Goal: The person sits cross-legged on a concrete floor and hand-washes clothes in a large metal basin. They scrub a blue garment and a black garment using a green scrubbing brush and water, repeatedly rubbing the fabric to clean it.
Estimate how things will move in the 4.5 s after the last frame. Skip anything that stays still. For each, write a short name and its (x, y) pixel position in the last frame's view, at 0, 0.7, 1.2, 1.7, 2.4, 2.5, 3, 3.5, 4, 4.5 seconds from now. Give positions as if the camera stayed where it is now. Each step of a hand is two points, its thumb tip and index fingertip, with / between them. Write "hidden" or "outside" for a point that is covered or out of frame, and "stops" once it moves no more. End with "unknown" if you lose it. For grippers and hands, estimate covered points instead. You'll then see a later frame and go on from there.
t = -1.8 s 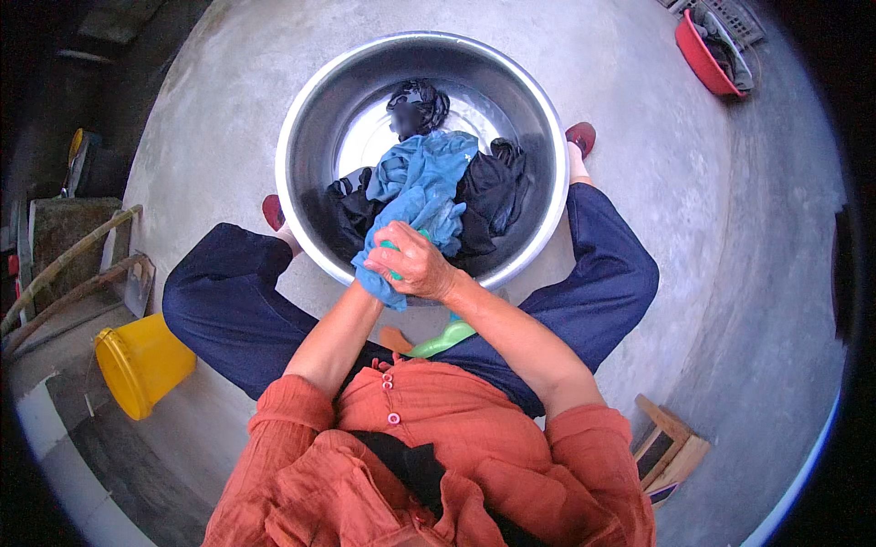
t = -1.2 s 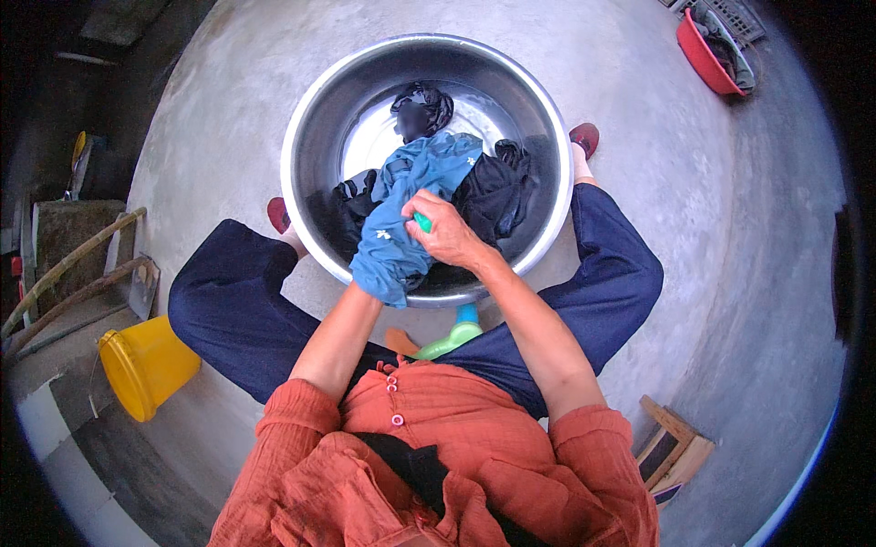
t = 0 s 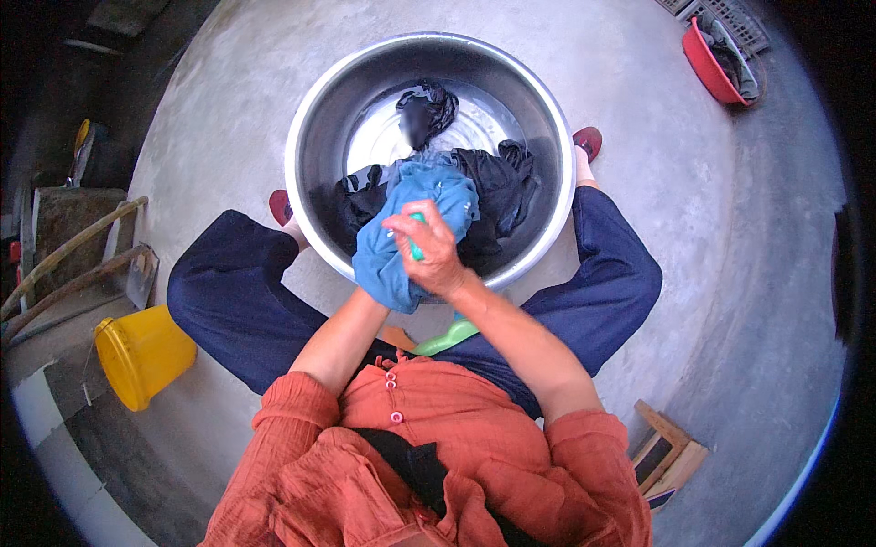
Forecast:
blue garment: (411, 216) (425, 216) (403, 226) (405, 219) (408, 241) (410, 247) (420, 246) (422, 230) (410, 225) (410, 236)
green soap-like scrubbing block: (416, 241) (412, 251) (418, 233) (390, 292) (424, 227) (440, 201) (454, 203) (419, 245) (477, 219) (475, 188)
left hand: (429, 232)/(430, 217) (427, 236)/(427, 219) (427, 228)/(431, 213) (419, 224)/(419, 206) (444, 228)/(446, 213) (449, 235)/(449, 219) (450, 248)/(449, 234) (438, 239)/(434, 227) (437, 216)/(435, 190) (443, 227)/(451, 192)
right hand: (401, 231)/(390, 221) (404, 249)/(390, 242) (423, 222)/(405, 208) (380, 294)/(370, 290) (409, 215)/(402, 208) (429, 190)/(423, 179) (440, 195)/(431, 184) (422, 219)/(410, 211) (469, 185)/(466, 175) (462, 175)/(458, 169)

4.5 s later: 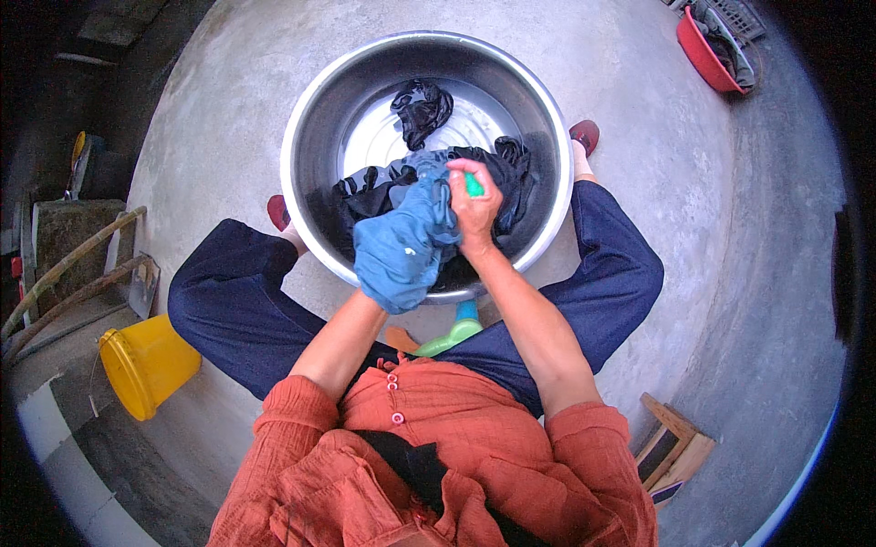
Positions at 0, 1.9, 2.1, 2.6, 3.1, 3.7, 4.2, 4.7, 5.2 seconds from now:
blue garment: (408, 238) (423, 196) (449, 186) (398, 222) (419, 230) (436, 205) (436, 206) (430, 243) (436, 196)
green soap-like scrubbing block: (472, 187) (524, 199) (563, 168) (437, 234) (463, 194) (421, 249) (420, 239) (429, 210) (437, 222)
left hand: (441, 228)/(448, 193) (397, 198)/(399, 176) (352, 194)/(359, 191) (410, 209)/(424, 193) (440, 205)/(446, 198) (412, 218)/(407, 214) (432, 222)/(443, 220) (423, 204)/(443, 201) (401, 208)/(424, 196)
right hand: (459, 174)/(455, 169) (509, 162)/(493, 150) (531, 150)/(521, 126) (424, 203)/(420, 204) (438, 179)/(439, 182) (408, 226)/(407, 220) (405, 220)/(404, 216) (419, 203)/(419, 197) (415, 227)/(416, 212)

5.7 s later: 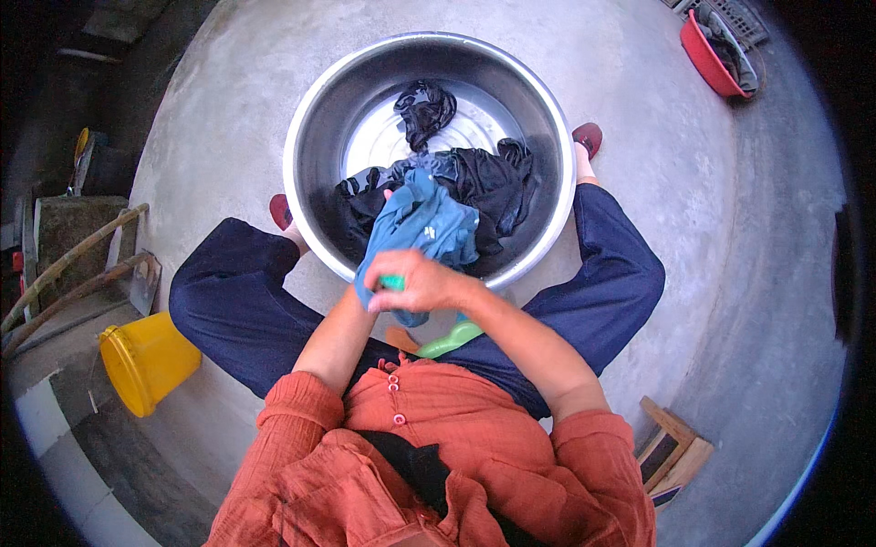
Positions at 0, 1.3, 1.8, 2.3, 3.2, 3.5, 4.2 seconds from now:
blue garment: (418, 230) (447, 218) (428, 201) (417, 209) (440, 229) (430, 225) (413, 226)
green soap-like scrubbing block: (393, 283) (416, 256) (446, 205) (419, 250) (398, 264) (428, 226) (426, 271)
left hand: (403, 206)/(421, 206) (430, 210)/(446, 207) (403, 193)/(423, 194) (411, 212)/(425, 202) (428, 224)/(433, 210) (433, 206)/(438, 194) (422, 197)/(423, 181)
right hand: (377, 291)/(376, 281) (404, 242)/(400, 230) (426, 210)/(438, 195) (384, 260)/(388, 250) (386, 268)/(377, 266) (397, 230)/(414, 208) (419, 289)/(415, 283)

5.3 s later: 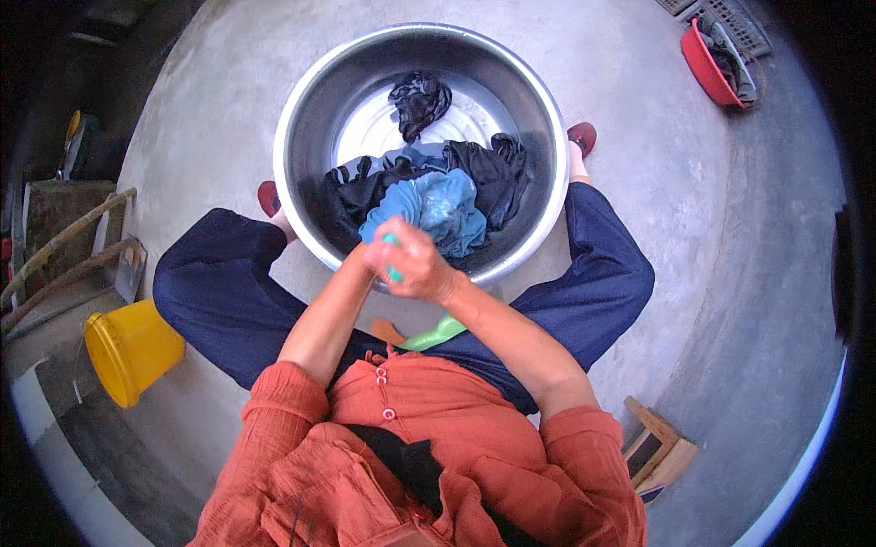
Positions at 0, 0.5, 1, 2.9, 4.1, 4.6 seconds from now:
blue garment: (431, 212) (435, 212) (421, 241) (441, 226) (422, 216) (442, 212)
green soap-like scrubbing block: (393, 260) (389, 259) (439, 190) (424, 226) (408, 236) (407, 240)
left hand: (423, 199)/(429, 195) (447, 205)/(447, 198) (454, 236)/(460, 225) (424, 214)/(424, 212) (401, 211)/(416, 208) (429, 206)/(440, 208)
right hand: (374, 260)/(374, 251) (377, 247)/(374, 237) (419, 189)/(420, 185) (405, 217)/(406, 210) (385, 248)/(391, 243) (397, 217)/(400, 213)

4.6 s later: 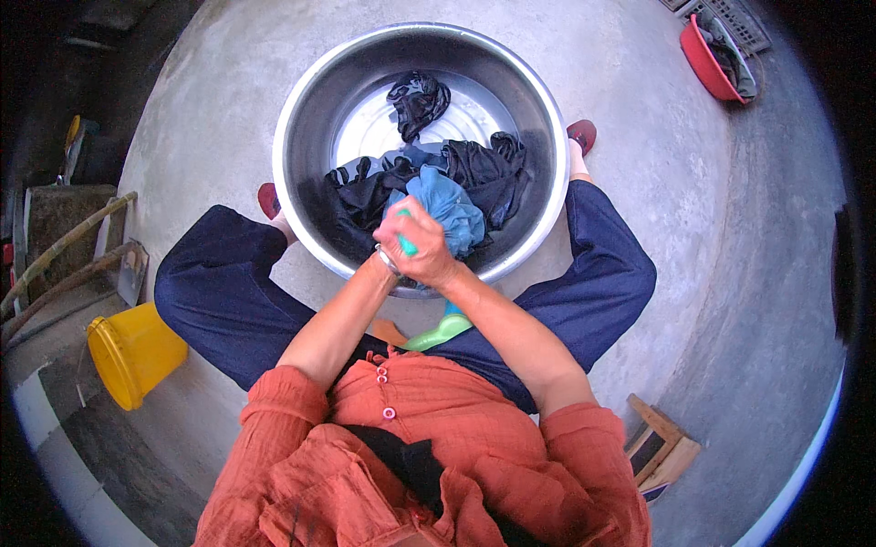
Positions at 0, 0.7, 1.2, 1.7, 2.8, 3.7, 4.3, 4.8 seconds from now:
blue garment: (442, 212) (442, 224) (429, 226) (430, 239) (440, 237) (438, 256) stops
green soap-like scrubbing block: (407, 241) (497, 174) (481, 178) (460, 188) (526, 163) (486, 159) (488, 175) (470, 197)
black garment: (490, 175) (490, 175) (490, 175) (490, 175) (469, 89) (447, 187) (435, 182) (439, 174)
left hand: (429, 206)/(441, 207) (441, 218)/(459, 202) (450, 228)/(453, 216) (427, 229)/(447, 204) (413, 230)/(420, 230) (435, 202)/(454, 198) (426, 174)/(441, 173) (445, 201)/(429, 194)
right hand: (397, 218)/(400, 213) (482, 145)/(483, 152) (462, 152)/(464, 157) (443, 171)/(447, 175) (556, 102)/(548, 86) (467, 140)/(469, 143) (499, 136)/(494, 138) (448, 150)/(450, 148)

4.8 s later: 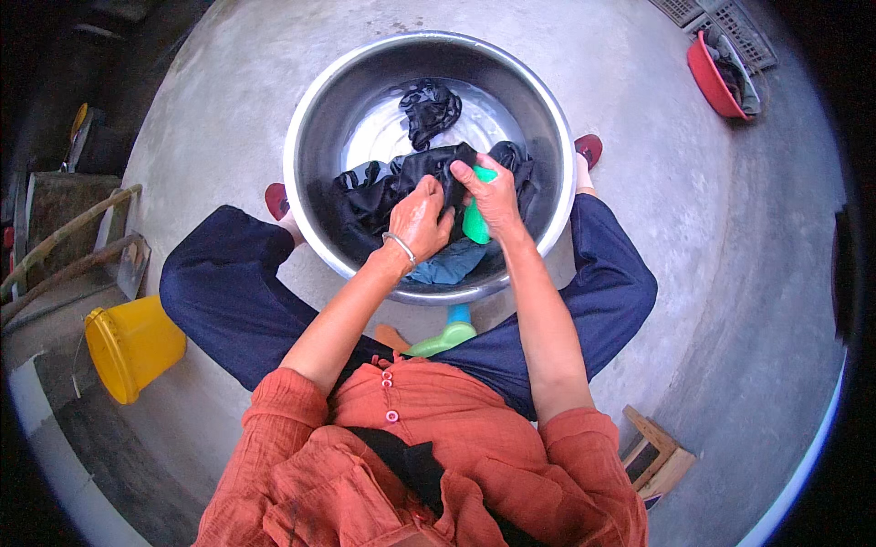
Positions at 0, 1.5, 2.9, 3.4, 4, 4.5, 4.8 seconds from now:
green soap-like scrubbing block: (479, 208) (502, 179) (479, 216) (392, 264) (407, 245) (415, 229) (461, 187)
black garment: (452, 185) (450, 191) (449, 204) (437, 207) (445, 212) (453, 208) (435, 201)
left hand: (455, 211)/(439, 203) (451, 210)/(456, 192) (419, 184)/(451, 187) (409, 190)/(433, 195) (409, 214)/(400, 214) (417, 203)/(434, 197) (399, 155)/(438, 160)
right hand: (461, 162)/(461, 159) (481, 158)/(482, 163) (448, 179)/(457, 183) (384, 268)/(371, 253) (401, 229)/(400, 220) (405, 218)/(404, 211) (425, 193)/(448, 170)

